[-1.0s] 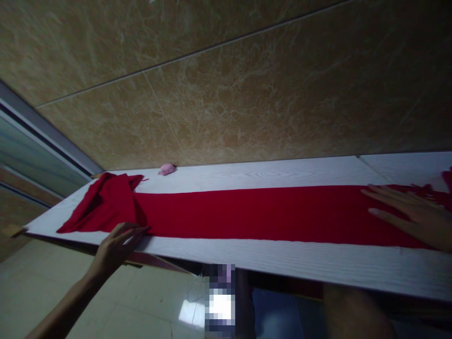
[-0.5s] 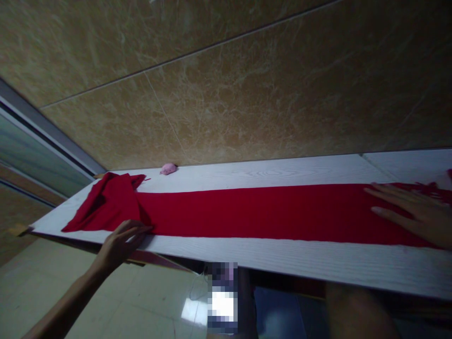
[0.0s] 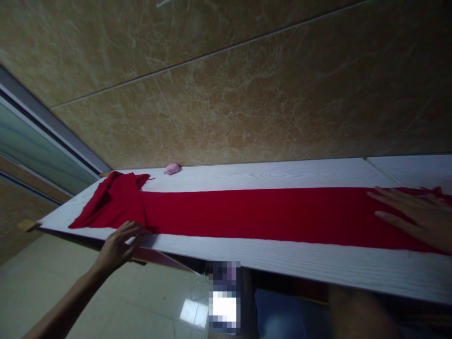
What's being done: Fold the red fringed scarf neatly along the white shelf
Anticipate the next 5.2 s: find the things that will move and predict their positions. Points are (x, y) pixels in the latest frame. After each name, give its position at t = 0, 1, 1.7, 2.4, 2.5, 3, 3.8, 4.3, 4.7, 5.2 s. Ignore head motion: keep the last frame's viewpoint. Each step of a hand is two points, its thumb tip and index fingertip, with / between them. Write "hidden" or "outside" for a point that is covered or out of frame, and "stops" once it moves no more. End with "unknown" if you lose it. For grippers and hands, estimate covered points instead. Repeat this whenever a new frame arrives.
long red fringed scarf: (256, 214) (247, 214) (248, 209) (244, 211) (243, 212) (241, 208) stops
left hand: (142, 234)/(150, 234) (191, 184)/(182, 191) (193, 191)/(196, 185) (191, 218)/(197, 206) (200, 226)/(204, 222) (207, 228)/(210, 229) (221, 227)/(221, 230) (221, 229)/(222, 228) (218, 231)/(219, 232) (216, 233)/(218, 232)
right hand: (380, 217)/(363, 199) (294, 192)/(298, 193) (279, 192)/(275, 180) (260, 222)/(254, 208) (247, 224)/(243, 222) (231, 229)/(231, 233) (230, 229)/(230, 232) (227, 229)/(227, 225) (233, 228)/(232, 234) (235, 231)/(236, 237)

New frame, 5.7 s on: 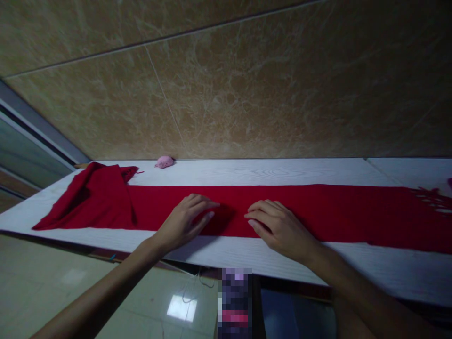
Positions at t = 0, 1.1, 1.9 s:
long red fringed scarf: (244, 211) (212, 213) (233, 213)
left hand: (213, 215)/(221, 208) (247, 208)/(241, 188) (282, 214)/(274, 191)
right hand: (249, 221)/(243, 220) (372, 197)/(365, 182) (352, 210)/(345, 191)

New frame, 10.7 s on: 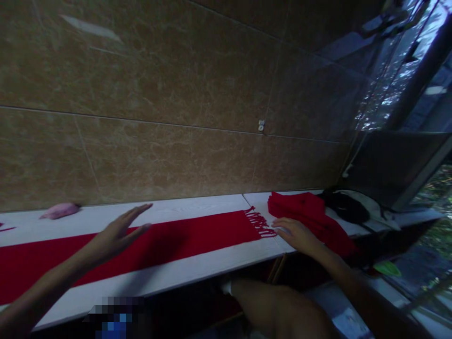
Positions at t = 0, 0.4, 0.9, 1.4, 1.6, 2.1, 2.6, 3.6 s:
long red fringed scarf: (117, 252) (117, 252) (135, 252) (136, 251) (138, 250) (141, 249) (144, 243) (121, 252)
left hand: (150, 225)/(152, 206) (222, 244)/(223, 247) (254, 237)/(255, 238) (255, 236)/(255, 238) (255, 236)/(257, 236) (256, 232)/(256, 235) (251, 197)/(247, 201) (251, 251)/(253, 237)
right hand: (276, 229)/(270, 228) (264, 234)/(259, 236) (266, 240)/(260, 237) (267, 241)/(261, 237) (267, 241)/(262, 239) (265, 242)/(260, 235) (265, 242)/(260, 239) (251, 213)/(244, 215)

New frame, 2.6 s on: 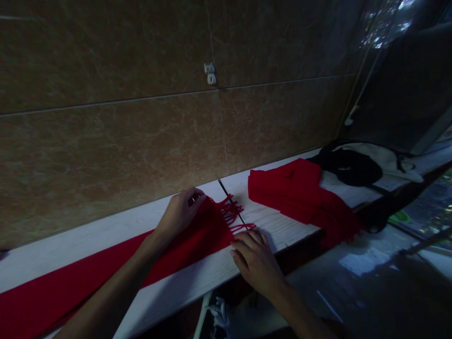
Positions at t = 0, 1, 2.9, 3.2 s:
long red fringed scarf: (81, 284) (46, 308) (22, 309) hidden
left hand: (205, 196)/(205, 200) (212, 273)/(217, 248) unknown
right hand: (234, 251)/(228, 248) (212, 216)/(202, 220) (244, 217)/(239, 209) unknown

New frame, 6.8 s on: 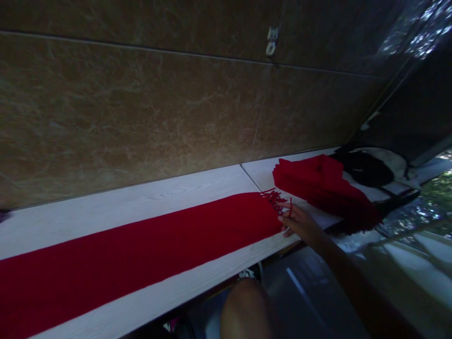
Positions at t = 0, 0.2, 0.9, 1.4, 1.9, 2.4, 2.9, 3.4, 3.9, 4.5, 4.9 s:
long red fringed scarf: (78, 275) (78, 274) (79, 274) (93, 274) (87, 281) (97, 276) (103, 274) (112, 270) (102, 273) (131, 255) (138, 255)
right hand: (275, 217)/(274, 204) (278, 216)/(276, 204) (283, 225)/(278, 211) (285, 222)/(279, 207) (289, 222)/(282, 206) (285, 229)/(280, 211) (287, 224)/(286, 206) (231, 224)/(229, 206) (262, 184)/(258, 177) (233, 218)/(228, 203) (234, 217)/(228, 202)

